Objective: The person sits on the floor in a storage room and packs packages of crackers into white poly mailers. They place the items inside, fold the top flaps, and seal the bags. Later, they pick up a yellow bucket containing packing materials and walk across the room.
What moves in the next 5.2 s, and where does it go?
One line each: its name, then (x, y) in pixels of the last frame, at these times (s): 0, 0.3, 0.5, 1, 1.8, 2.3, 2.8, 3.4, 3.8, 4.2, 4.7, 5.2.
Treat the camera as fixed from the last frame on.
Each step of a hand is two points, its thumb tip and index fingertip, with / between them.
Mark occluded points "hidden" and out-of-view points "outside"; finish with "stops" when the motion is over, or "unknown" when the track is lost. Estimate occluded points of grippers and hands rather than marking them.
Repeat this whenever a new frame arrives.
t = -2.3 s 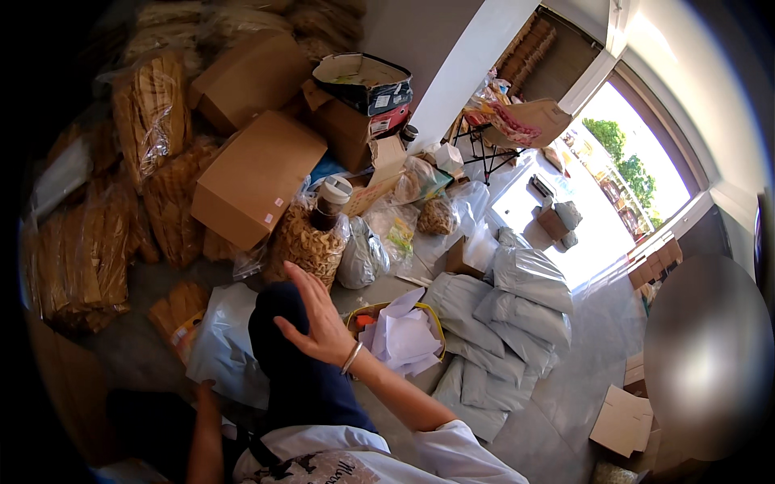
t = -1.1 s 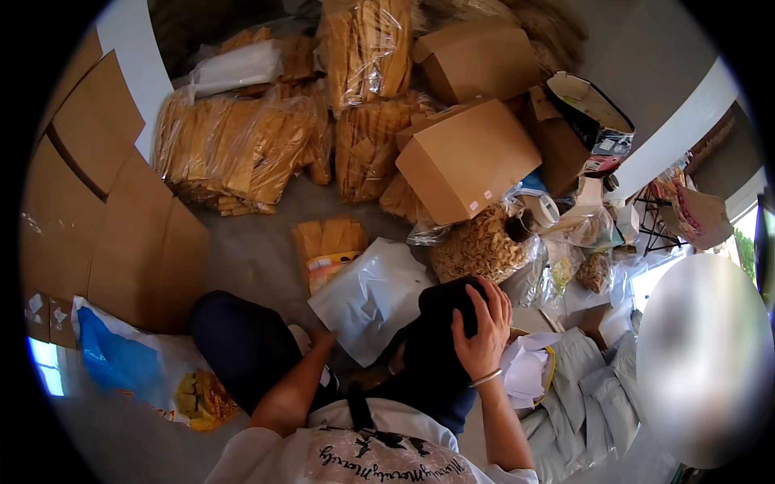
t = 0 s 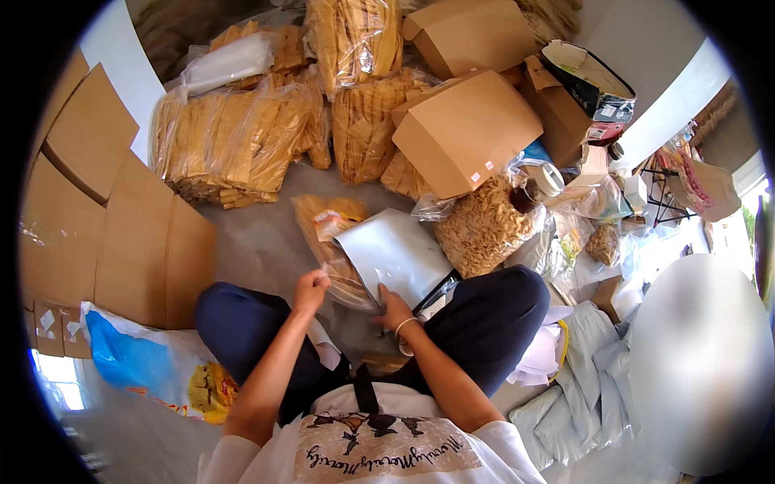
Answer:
white poly mailer: (396, 255) (399, 254) (397, 256) (413, 252) (398, 247) (414, 240) (442, 189) (370, 202) (329, 249) (266, 189) (334, 237) (297, 233)
clear cracker package with orange label: (334, 248) (338, 239) (334, 241) (353, 234) (357, 247) (363, 230) (401, 335) (332, 323) (297, 429) (297, 429) (297, 429) (345, 376)
left hand: (325, 280)/(326, 283) (324, 269)/(324, 273) (325, 271)/(325, 275) (334, 261)/(334, 266) (329, 242)/(331, 245) (319, 198)/(321, 201) (279, 288)/(290, 290) (294, 450)/(288, 443) (333, 297)/(301, 218) (237, 182)/(245, 127) (314, 281)/(306, 251) (269, 273)/(261, 242)
right hand: (371, 316)/(380, 284) (393, 288)/(400, 283) (394, 293)/(400, 298) (385, 306)/(393, 302) (371, 295)/(370, 294) (430, 243)/(429, 236) (476, 128)/(471, 126) (384, 88)/(376, 68) (312, 335)/(288, 336) (380, 267)/(420, 203) (366, 228)/(368, 209) (404, 258)/(433, 218)

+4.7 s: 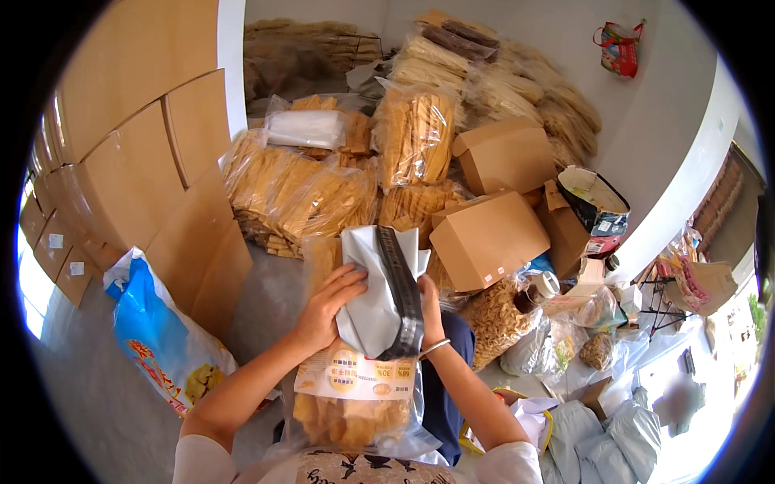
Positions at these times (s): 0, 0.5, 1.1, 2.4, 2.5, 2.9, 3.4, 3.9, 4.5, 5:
white poly mailer: (380, 290) (391, 258) (418, 213) (384, 293) (383, 290) (418, 230) (412, 244) (411, 261) (379, 313) (369, 313)
clear cracker package with orange label: (354, 373) (378, 372) (391, 346) (391, 346) (391, 346) (391, 346) (391, 346) (391, 346) (391, 346) (361, 403)
left hand: (363, 312)/(365, 289) (364, 276)/(366, 257) (366, 201)/(377, 201) (367, 354)/(376, 345) (364, 347)/(372, 338) (323, 190)/(329, 183) (346, 224)/(349, 225) (331, 248)/(336, 249) (292, 370)/(287, 374) (267, 321)/(273, 306)
right hand: (403, 294)/(406, 282) (430, 316)/(455, 295) (510, 266)/(509, 245) (438, 372)/(434, 337) (454, 359)/(449, 326) (521, 252)/(515, 235) (476, 276)/(475, 280) (487, 294)/(488, 280) (466, 415)/(450, 400) (468, 375)/(462, 366)

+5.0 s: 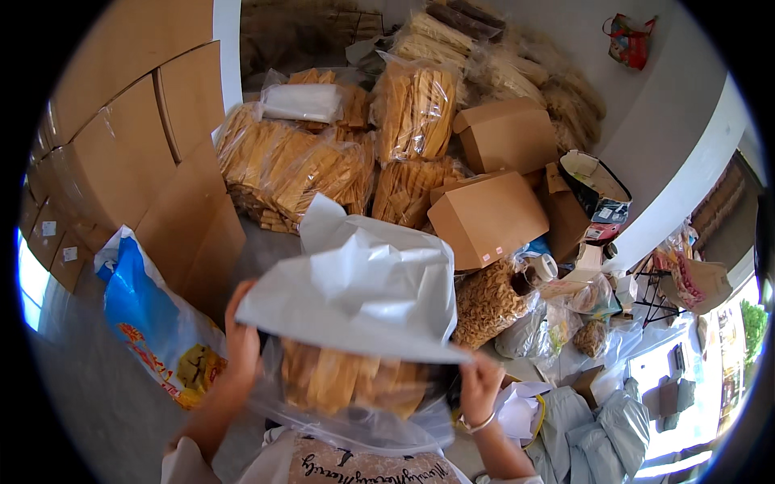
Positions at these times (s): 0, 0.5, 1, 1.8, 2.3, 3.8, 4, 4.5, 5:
white poly mailer: (363, 290) (400, 293) (414, 291) (388, 309) (389, 322) (360, 304) (351, 301) stops
clear cracker package with orange label: (355, 385) (393, 329) (336, 339) hidden hidden hidden hidden hidden hidden
left hand: (257, 300)/(263, 284) (294, 286)/(314, 270) (310, 316)/(331, 304) (329, 402)/(351, 393) (317, 405)/(336, 396) (277, 382)/(284, 367) (351, 411)/(374, 402) (376, 392)/(392, 375) (372, 384)/(390, 369)
right hand: (466, 357)/(459, 348) (546, 317)/(543, 326) (372, 362)/(363, 330) (357, 360)/(352, 342) (408, 412)/(398, 397) (427, 382)/(425, 365) (417, 385)/(417, 375) (433, 407)/(428, 402) (423, 411)/(403, 392)

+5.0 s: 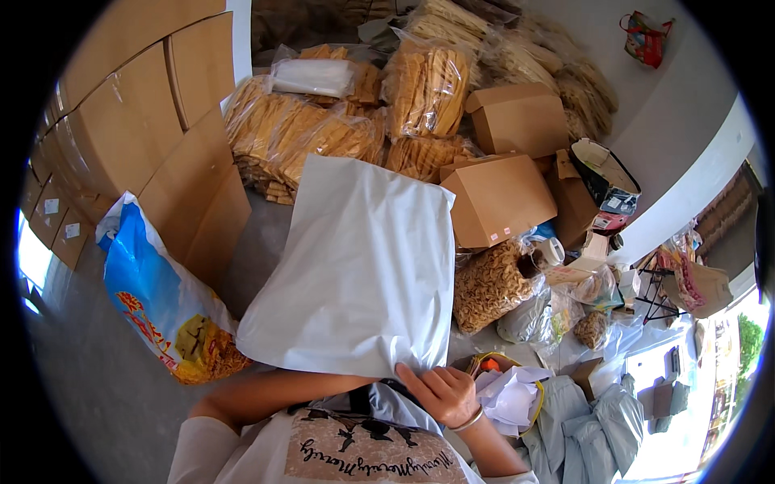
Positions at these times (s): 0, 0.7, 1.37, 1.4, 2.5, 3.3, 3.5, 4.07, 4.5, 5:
white poly mailer: (360, 270) (358, 276) (364, 276) (364, 279) (373, 276) (379, 281) (384, 288) (380, 292) (391, 286) (378, 302)
left hand: (374, 358)/(393, 342) (250, 283)/(215, 231) (256, 311)/(264, 304) (252, 315)/(261, 308) (268, 271)/(283, 246) (296, 314)/(309, 290) (271, 316)/(280, 304) (286, 316)/(286, 274) (249, 281)/(254, 280) (285, 405)/(293, 401)
right hand: (425, 387)/(406, 365) (463, 369)/(450, 349) (494, 360)/(477, 345) (495, 357)/(480, 343) (491, 332)/(494, 315) (485, 347)/(497, 337) (508, 350)/(506, 343) (531, 359)/(512, 349) (529, 352)/(524, 351) (454, 405)/(442, 399)

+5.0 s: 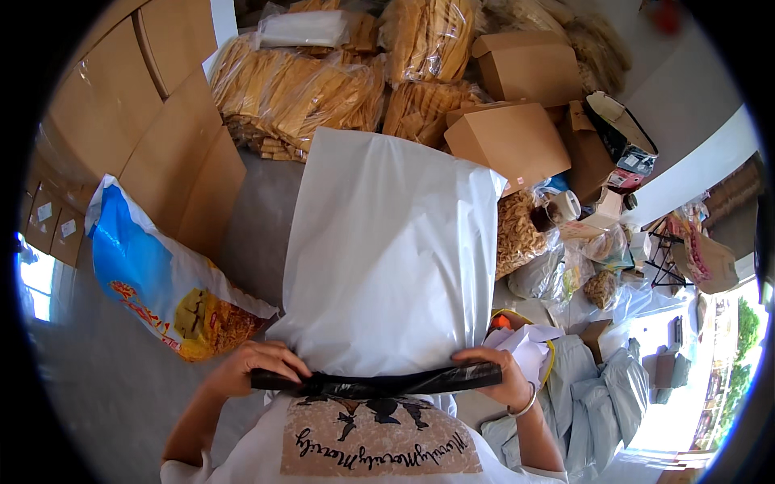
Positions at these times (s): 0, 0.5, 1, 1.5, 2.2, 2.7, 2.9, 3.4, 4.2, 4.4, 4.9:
white poly mailer: (387, 260) (388, 255) (395, 252) (386, 258) (392, 251) (397, 247) (394, 248) (386, 247) (393, 246) (394, 248) (409, 247)
thin adhesive liner strip: hidden hidden hidden hidden hidden hidden hidden hidden (287, 300) (297, 291) (304, 283)
left hand: (290, 382)/(298, 377) (291, 322)/(282, 327) (297, 318)/(295, 315) (287, 334)/(289, 330) (290, 302)/(291, 307) (278, 298)/(278, 299) (275, 302)/(275, 302) (271, 305)/(268, 300) (262, 317)/(252, 308) (268, 307)/(259, 299) (306, 291)/(311, 281)
right hand: (471, 373)/(458, 366) (470, 352)/(463, 355) (472, 350)/(463, 349) (485, 334)/(473, 335) (348, 369)/(336, 356) (400, 349)/(403, 344) (397, 344)/(404, 340) (292, 296)/(294, 297) (280, 288)/(281, 292) (288, 268)/(289, 281) (302, 263)/(307, 277)

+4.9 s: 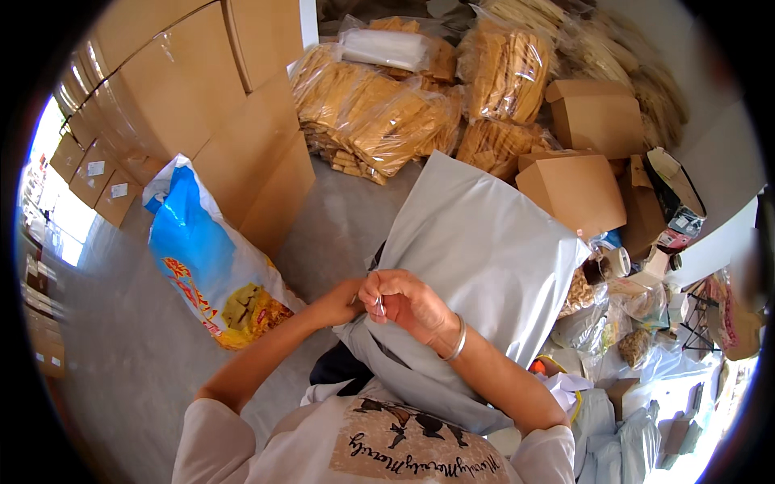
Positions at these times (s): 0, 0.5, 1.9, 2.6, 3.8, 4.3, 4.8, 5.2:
white poly mailer: (472, 284) (472, 282) (475, 299) (472, 298) (472, 288) (474, 282) (476, 297) (492, 305)
thin adhesive liner strip: (379, 305) (447, 260) hidden hidden hidden hidden hidden hidden
left hand: (366, 309)/(373, 300) (397, 387)/(399, 369) (399, 390)/(389, 375) (418, 371)/(408, 364) (388, 339)/(383, 289) (384, 328)/(371, 279) (399, 277)/(411, 270) (428, 348)/(419, 280)
right hand: (381, 286)/(382, 299) (455, 287)/(452, 297) (574, 398)/(573, 393) (501, 415)/(505, 421) (522, 366)/(527, 356) (464, 362)/(516, 332) (501, 350)/(513, 327) (536, 349)/(532, 333)

